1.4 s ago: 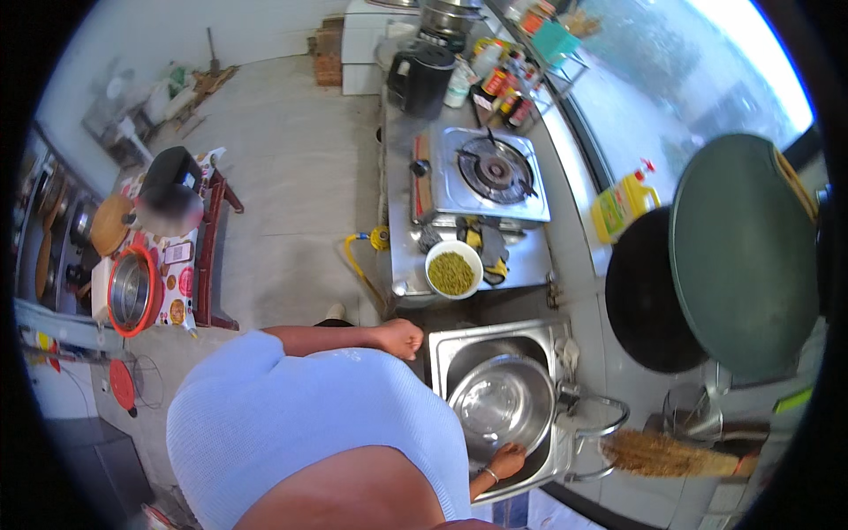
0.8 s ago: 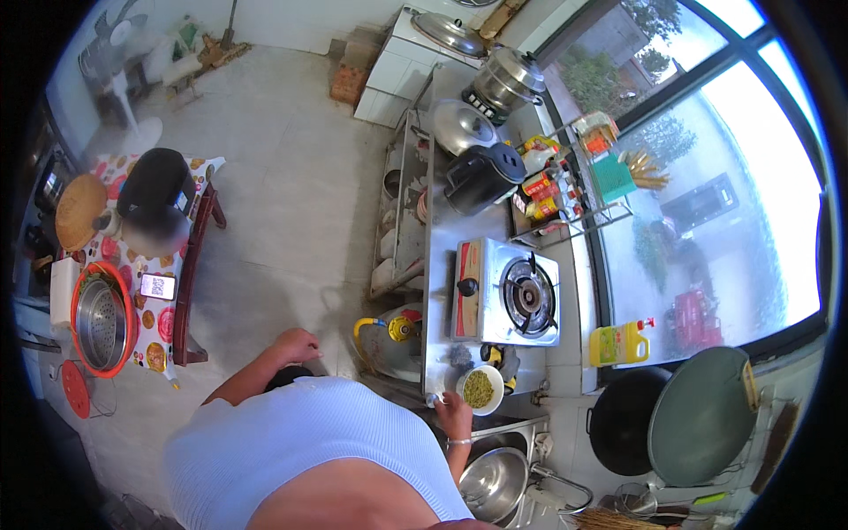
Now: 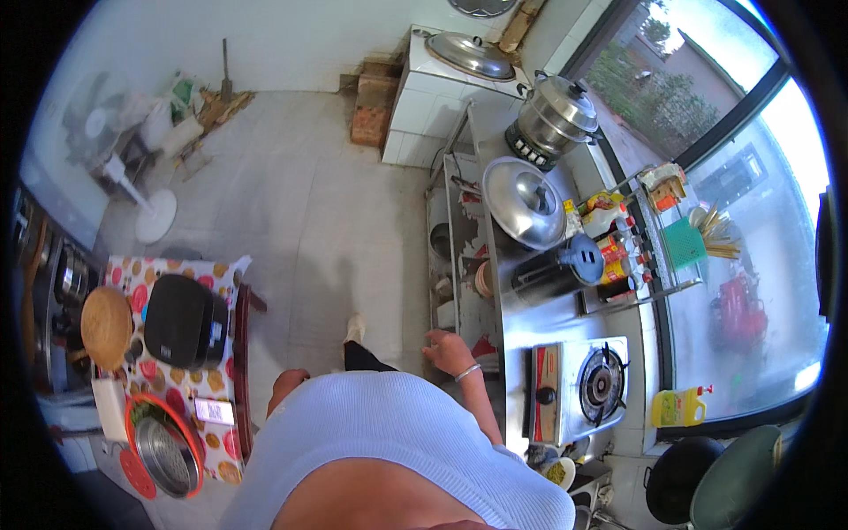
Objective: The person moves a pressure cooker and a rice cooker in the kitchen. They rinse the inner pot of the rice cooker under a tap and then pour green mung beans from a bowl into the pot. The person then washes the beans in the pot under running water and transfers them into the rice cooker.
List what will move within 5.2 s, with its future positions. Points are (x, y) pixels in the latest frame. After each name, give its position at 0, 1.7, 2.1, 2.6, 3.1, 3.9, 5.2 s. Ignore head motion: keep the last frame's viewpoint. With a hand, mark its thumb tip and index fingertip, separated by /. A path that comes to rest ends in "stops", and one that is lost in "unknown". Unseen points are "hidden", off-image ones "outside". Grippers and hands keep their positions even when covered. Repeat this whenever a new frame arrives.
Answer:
steel steamer pot with lid: (554, 119) (557, 124) (562, 122) (518, 69) (404, 23) (217, 66) (163, 185)
left hand: (307, 387)/(304, 376) (519, 90)/(517, 102) (527, 100)/(522, 110) (489, 60)/(492, 67) (364, 29)/(369, 38) (206, 94)/(216, 96) (187, 228)/(194, 221)
right hand: (425, 348)/(430, 336) (608, 161)/(599, 165) (575, 127)/(568, 132) (494, 65)/(487, 70) (375, 33)/(370, 41) (221, 55)/(219, 64) (157, 172)/(161, 174)

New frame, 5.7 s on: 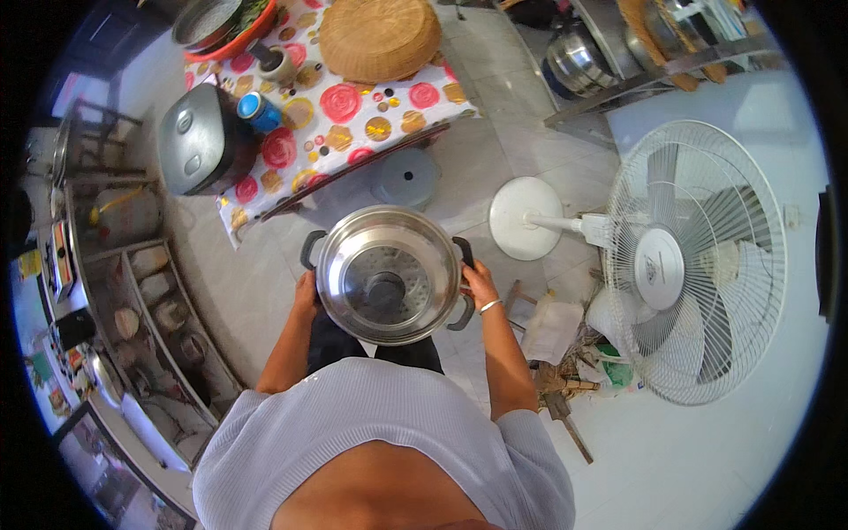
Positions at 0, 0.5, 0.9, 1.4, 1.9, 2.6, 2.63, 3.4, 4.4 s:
steel steamer pot with lid: (388, 276) (367, 270) (347, 243) (342, 231) stops
left hand: (310, 268)/(321, 269) (317, 278)/(325, 280) (307, 260)/(316, 264) (301, 244)/(308, 250) (291, 301)/(295, 308) (286, 386)/(290, 390) (292, 393)/(297, 396) (188, 349)/(190, 350) (155, 223)/(155, 227)
right hand: (461, 263)/(460, 265) (430, 260)/(433, 261) (398, 235)/(397, 234) (389, 211)/(393, 207) (457, 319)/(463, 321) (309, 215)/(310, 217) (303, 219)/(306, 221) (255, 230)/(257, 228) (221, 204)/(220, 162)

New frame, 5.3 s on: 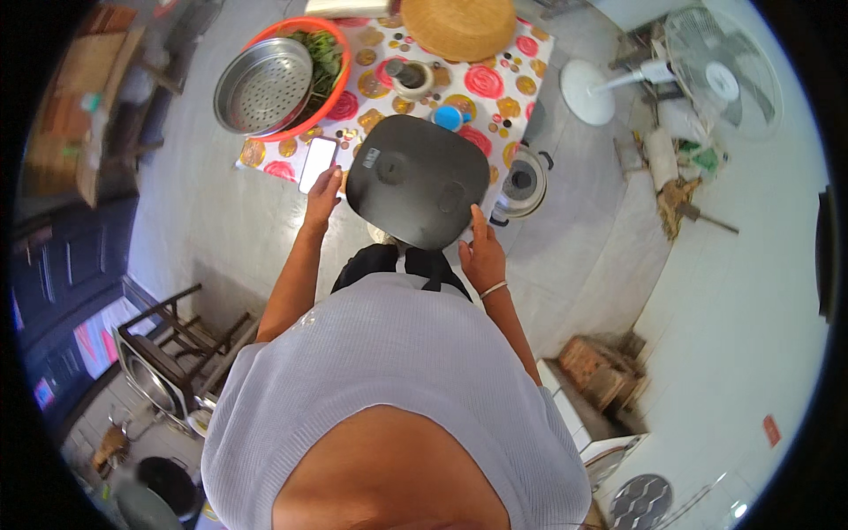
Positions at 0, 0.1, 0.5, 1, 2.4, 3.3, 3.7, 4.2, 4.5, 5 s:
black rice cooker: (416, 182) (416, 181) (405, 178) (401, 188) (354, 310) (498, 506) (490, 520) (477, 515) (476, 515) (479, 521)
rice cooker inner pot: hidden hidden (422, 183) hidden hidden hidden hidden hidden hidden (475, 515)
left hand: (337, 171)/(339, 169) (336, 170)/(338, 166) (330, 165)/(339, 168) (340, 142)/(363, 156) (327, 372)/(333, 336) (533, 521)/(516, 513) outside/(504, 527) (491, 529)/(484, 521) (483, 528)/(478, 520) (512, 525)/(507, 523)
right hand: (461, 244)/(476, 206) (458, 248)/(476, 212) (462, 244)/(471, 234) (467, 198)/(466, 197) unknown

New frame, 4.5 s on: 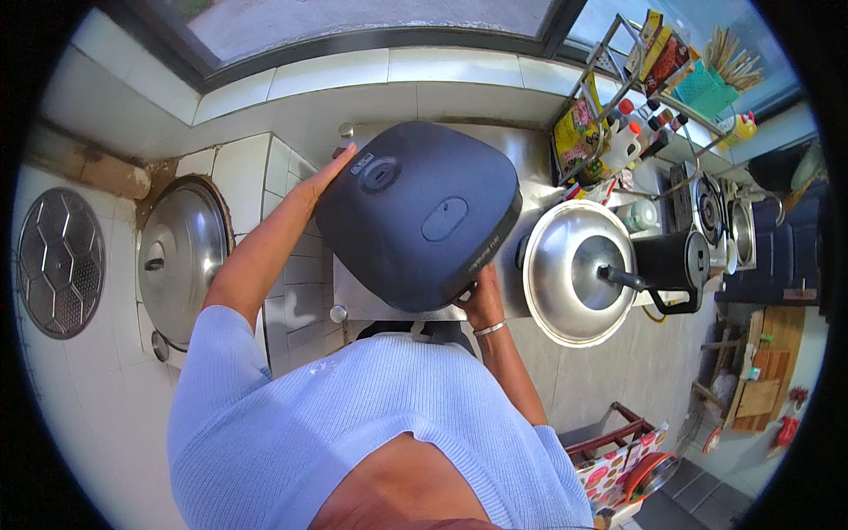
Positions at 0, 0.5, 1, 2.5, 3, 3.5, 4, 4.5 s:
black rice cooker: (417, 216) (408, 209) (401, 206) (397, 196) stops
rice cooker inner pot: hidden (438, 237) (417, 220) (408, 210) (409, 208) (411, 232) (469, 337) (491, 425)
left hand: (352, 144)/(376, 164) (317, 228)/(310, 196) (322, 229)/(296, 190) (343, 230)/(340, 219) (358, 209)/(348, 206) (340, 247)/(327, 240) (404, 350)/(389, 342) (441, 415)/(434, 408)
right hand: (479, 256)/(474, 250) (474, 264)/(481, 252) (470, 264)/(481, 250) (476, 227)/(483, 221) (459, 216)/(474, 217) (481, 242)/(494, 240) (530, 340)/(540, 331) (538, 432)/(544, 437)

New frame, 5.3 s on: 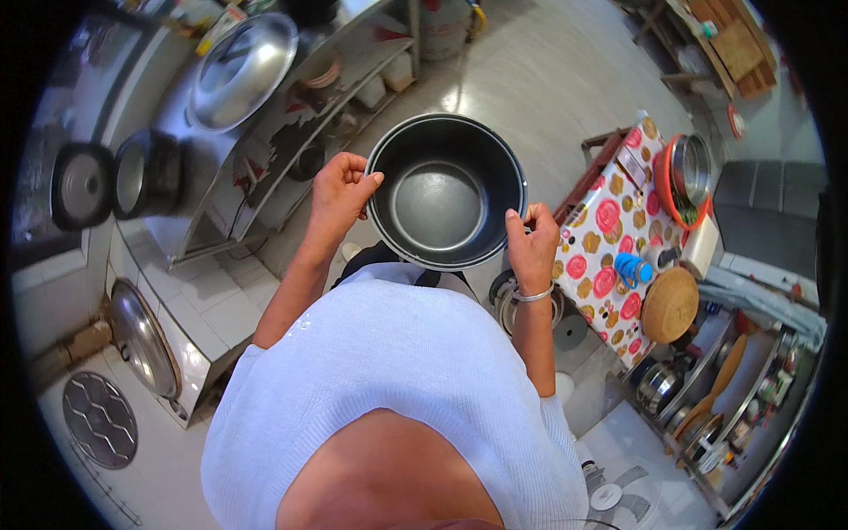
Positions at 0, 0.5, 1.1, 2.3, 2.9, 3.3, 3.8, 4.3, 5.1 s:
rice cooker inner pot: (445, 191) (549, 170) (610, 70) outside outside outside outside outside outside
left hand: (378, 175)/(371, 172) (495, 144)/(485, 143) (566, 64)/(556, 68) outside outside outside outside outside outside
right hand: (510, 213)/(523, 223) (592, 207)/(601, 209) (653, 96)/(662, 98) outside outside outside outside outside outside

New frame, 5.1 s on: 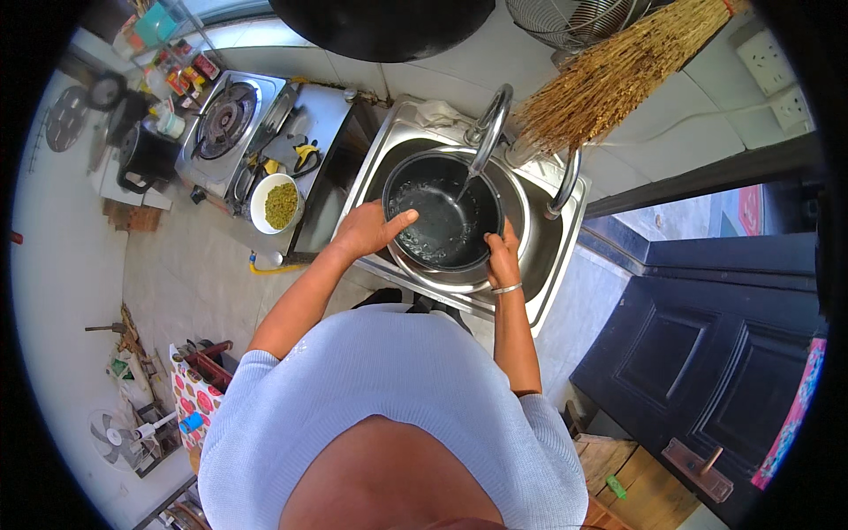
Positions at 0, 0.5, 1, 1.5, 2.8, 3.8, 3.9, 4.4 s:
rice cooker inner pot: (443, 212) (423, 213) (381, 224) (357, 239) (316, 274) (307, 264) (309, 262) (322, 252)
stainless steel basin: (477, 225) (477, 225) (477, 225) (477, 225) (477, 225) (496, 242) (505, 247) (555, 281)
left hand: (412, 218)/(387, 223) (427, 194)/(398, 166) (346, 229)/(334, 192) (309, 267)/(316, 247) (291, 320)/(288, 297) (281, 305)/(290, 283) (281, 303)/(292, 281) (287, 289)/(299, 266)
right hand: (484, 236)/(486, 211) (414, 258)/(412, 233) (427, 259)/(416, 234) (409, 257)/(416, 214) (490, 141)/(492, 142) (541, 282)/(559, 266) (550, 289)/(571, 274) (580, 337)/(593, 328)

